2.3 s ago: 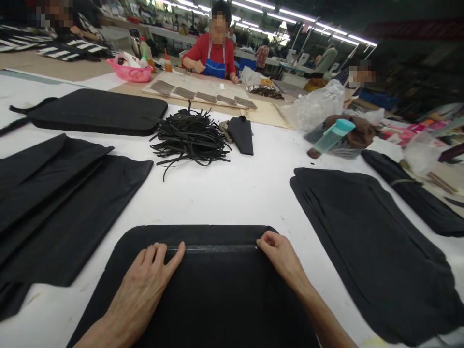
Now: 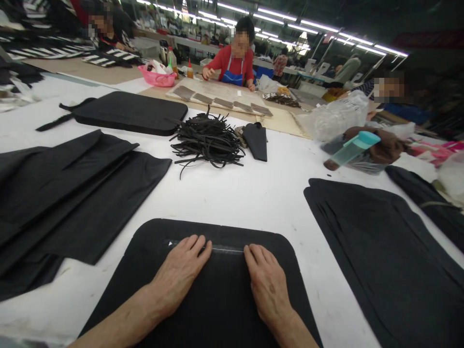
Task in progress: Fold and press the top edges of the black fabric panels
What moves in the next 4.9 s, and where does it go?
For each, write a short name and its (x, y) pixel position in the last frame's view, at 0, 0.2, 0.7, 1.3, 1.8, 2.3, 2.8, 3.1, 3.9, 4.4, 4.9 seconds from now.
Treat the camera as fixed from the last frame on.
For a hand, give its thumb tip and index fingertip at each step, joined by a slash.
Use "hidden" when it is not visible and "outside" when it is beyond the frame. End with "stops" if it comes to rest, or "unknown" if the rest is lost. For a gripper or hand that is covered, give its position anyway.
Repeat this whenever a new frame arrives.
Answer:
black fabric panel with slit: (218, 295) (218, 295) (218, 295) (210, 285) (214, 300) (206, 297) (216, 294) (212, 291) (208, 295) (205, 293) (208, 290)
left hand: (190, 256)/(210, 242) (165, 256)/(188, 241) (129, 250)/(153, 233) (201, 291)/(215, 271) (202, 278)/(219, 266) (234, 259)/(235, 266) (230, 261)/(230, 266) (176, 252)/(180, 258) (182, 252)/(183, 255) (177, 232)/(177, 237) (177, 236)/(190, 237)
right hand: (254, 261)/(241, 245) (276, 265)/(260, 247) (279, 256)/(270, 246) (225, 231)/(225, 233) (243, 228)/(241, 235) (245, 223)/(239, 221) (258, 262)/(248, 261) (261, 262)/(253, 267) (242, 250)/(237, 247) (222, 254)/(215, 259) (222, 256)/(215, 260)

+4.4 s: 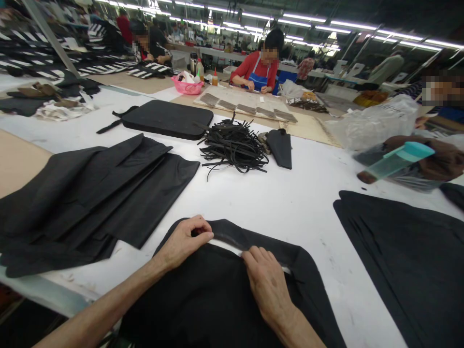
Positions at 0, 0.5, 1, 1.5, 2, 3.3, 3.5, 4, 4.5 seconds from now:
black fabric panel with slit: (233, 295) (235, 292) (240, 296) (240, 297) (237, 302) (238, 303) (234, 299) (232, 290) (235, 286)
left hand: (211, 232)/(211, 237) (210, 236)/(220, 239) (230, 254)/(231, 260) (227, 262)/(230, 264) (221, 266)/(231, 263) (201, 260)/(215, 256) (204, 262)/(215, 258) (189, 257)/(197, 254) (180, 253)/(193, 243)
right hand: (249, 259)/(242, 264) (249, 261)/(242, 264) (247, 259)/(242, 259) (247, 267)/(240, 260) (257, 273)/(249, 264) (312, 290)/(299, 273) (281, 277)/(271, 262) (224, 269)/(212, 253) (218, 267)/(202, 247)

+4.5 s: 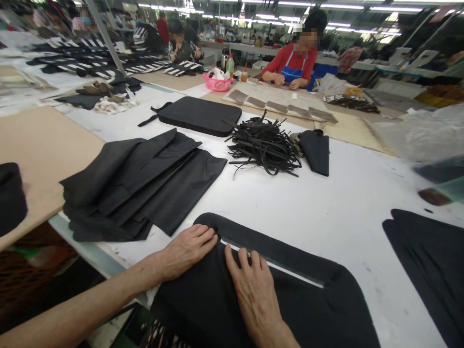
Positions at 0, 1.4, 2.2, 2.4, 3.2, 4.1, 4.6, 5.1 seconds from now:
black fabric panel with slit: (261, 295) (259, 293) (259, 298) (260, 300) (260, 299) (265, 304) (261, 304) (258, 309)
left hand: (207, 249)/(219, 241) (227, 239)/(227, 245) (229, 235)/(230, 239) (230, 234)/(229, 239) (226, 233)/(229, 236) (239, 263)/(262, 251) (225, 250)/(239, 241) (260, 271)/(271, 261)
right hand: (244, 271)/(228, 247) (244, 244)/(241, 249) (281, 259)/(277, 261) (289, 259)/(286, 266) (289, 257)/(288, 266) (291, 256)/(290, 264) (291, 257)/(290, 264) (287, 256)/(286, 262)

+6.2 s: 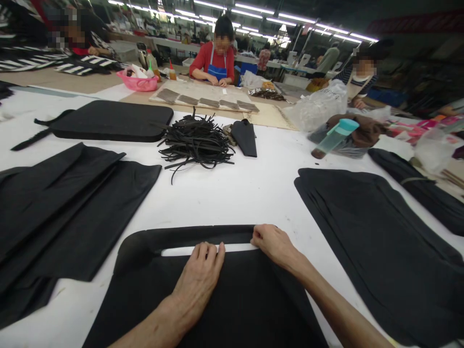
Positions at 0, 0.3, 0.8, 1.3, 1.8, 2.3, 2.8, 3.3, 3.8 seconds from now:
black fabric panel with slit: (207, 295) (208, 294) (208, 291) (210, 296) (216, 292) (209, 289) (211, 290) (207, 305) (216, 300)
left hand: (206, 263)/(221, 244) (217, 259)/(231, 243) (221, 257)/(247, 242) (220, 257)/(239, 241) (195, 303)/(209, 273) (182, 284)/(185, 262) (182, 286)/(185, 265) (163, 280)/(176, 264) (187, 305)/(194, 254)
right hand: (257, 240)/(257, 245) (257, 240)/(256, 243) (265, 237)/(268, 238) (260, 242)/(265, 244) (260, 239)/(263, 247) (176, 244)/(175, 249) (175, 243)/(177, 244) (207, 231)/(206, 229) (206, 291)/(207, 250)

